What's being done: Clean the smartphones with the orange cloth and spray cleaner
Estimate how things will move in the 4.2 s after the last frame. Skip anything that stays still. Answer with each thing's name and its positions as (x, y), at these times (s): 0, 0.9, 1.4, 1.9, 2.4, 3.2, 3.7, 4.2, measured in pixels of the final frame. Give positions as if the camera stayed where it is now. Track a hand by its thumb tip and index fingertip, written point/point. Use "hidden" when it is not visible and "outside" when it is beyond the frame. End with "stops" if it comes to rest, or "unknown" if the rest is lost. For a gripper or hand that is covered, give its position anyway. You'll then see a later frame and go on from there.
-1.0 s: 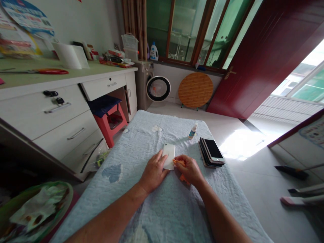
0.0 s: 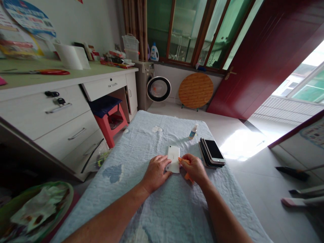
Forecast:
orange cloth: (183, 163) (176, 157) (174, 153) (175, 172) (179, 153) (177, 160) (170, 157) (168, 149)
left hand: (170, 172)/(172, 162) (174, 173)/(174, 164) (173, 173)/(174, 164) (174, 172)/(174, 165) (172, 173)/(174, 166) (171, 172)/(174, 167) (172, 172)/(174, 169) (172, 172)/(173, 170)
right hand: (182, 162)/(182, 164) (177, 156)/(175, 157) (176, 153)/(172, 154) (178, 172)/(174, 175) (180, 154)/(177, 155) (180, 161)/(176, 162) (171, 158)/(168, 161) (170, 150)/(167, 151)

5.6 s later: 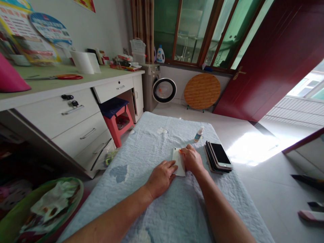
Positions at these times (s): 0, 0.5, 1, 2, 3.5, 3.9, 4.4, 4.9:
orange cloth: (181, 152) (181, 152) (177, 152) (184, 151) (175, 146) (184, 147) (178, 146) (180, 147)
left hand: (175, 175)/(179, 168) (177, 178)/(179, 165) (178, 175)/(178, 160) stops
right hand: (182, 152)/(180, 153) (182, 152)/(181, 154) (177, 152)/(175, 153) (185, 150)/(184, 153) (175, 146)/(174, 147) (184, 147)/(182, 149) (179, 147)/(177, 147) (181, 147)/(179, 148)

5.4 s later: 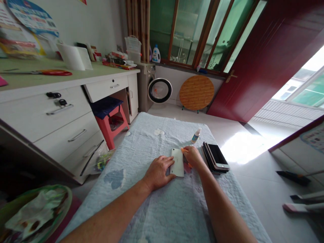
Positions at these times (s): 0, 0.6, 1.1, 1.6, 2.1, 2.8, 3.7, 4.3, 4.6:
orange cloth: (183, 151) (184, 164) (185, 176) (182, 158) (184, 156) (183, 164) (183, 181) (174, 176) (174, 177)
left hand: (175, 177)/(175, 162) (174, 177)/(175, 162) (174, 176)/(175, 163) (175, 177)/(176, 162) (174, 177)/(176, 163) (176, 177)/(175, 163) (172, 171)/(176, 162) stops
right hand: (183, 150)/(182, 153) (185, 165)/(184, 169) (188, 178)/(187, 181) (184, 158)/(181, 159) (184, 155)/(183, 158) (184, 164)/(183, 170) (185, 181)/(183, 183) (175, 175)/(177, 177) (175, 177)/(176, 177)

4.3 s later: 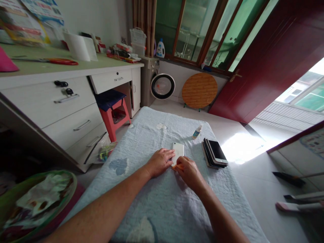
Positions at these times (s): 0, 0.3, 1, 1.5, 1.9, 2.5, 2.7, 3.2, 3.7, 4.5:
orange cloth: (175, 167) (175, 169) (175, 168) (173, 166) (180, 170) (174, 165) (172, 164) hidden hidden (181, 160)
right hand: (176, 167)/(177, 168) (175, 168)/(177, 169) (177, 167)/(177, 170) (174, 166)/(174, 168) (182, 168)/(181, 169) (170, 163)/(170, 164) (174, 165)/(174, 167) (174, 165)/(174, 167) (177, 166)/(176, 168) (183, 160)/(182, 162)

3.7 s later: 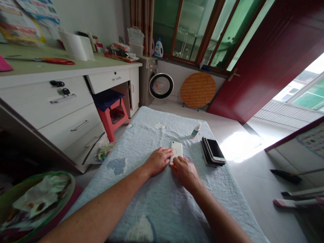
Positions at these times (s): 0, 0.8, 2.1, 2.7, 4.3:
orange cloth: hidden (179, 159) (173, 142) hidden (169, 164)
left hand: (168, 161)/(176, 155) (168, 165)/(175, 154) (173, 167)/(174, 157) (174, 167)/(175, 158) (171, 164)/(170, 149)
right hand: (175, 165)/(174, 166) (182, 159)/(180, 160) (174, 142)/(171, 143) (170, 152)/(170, 153) (172, 163)/(168, 166)

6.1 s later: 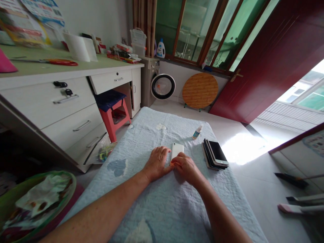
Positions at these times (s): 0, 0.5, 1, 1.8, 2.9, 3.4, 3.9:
orange cloth: (173, 165) (175, 144) (178, 152) (179, 156) (179, 143) (184, 148) (184, 160)
left hand: (174, 166)/(171, 153) (174, 169)/(176, 160) stops
right hand: (175, 163)/(171, 165) (176, 144)/(173, 145) (180, 152)/(177, 154) (181, 156)/(178, 157) (179, 142)/(177, 143) (186, 148)/(183, 149) (185, 161)/(183, 162)

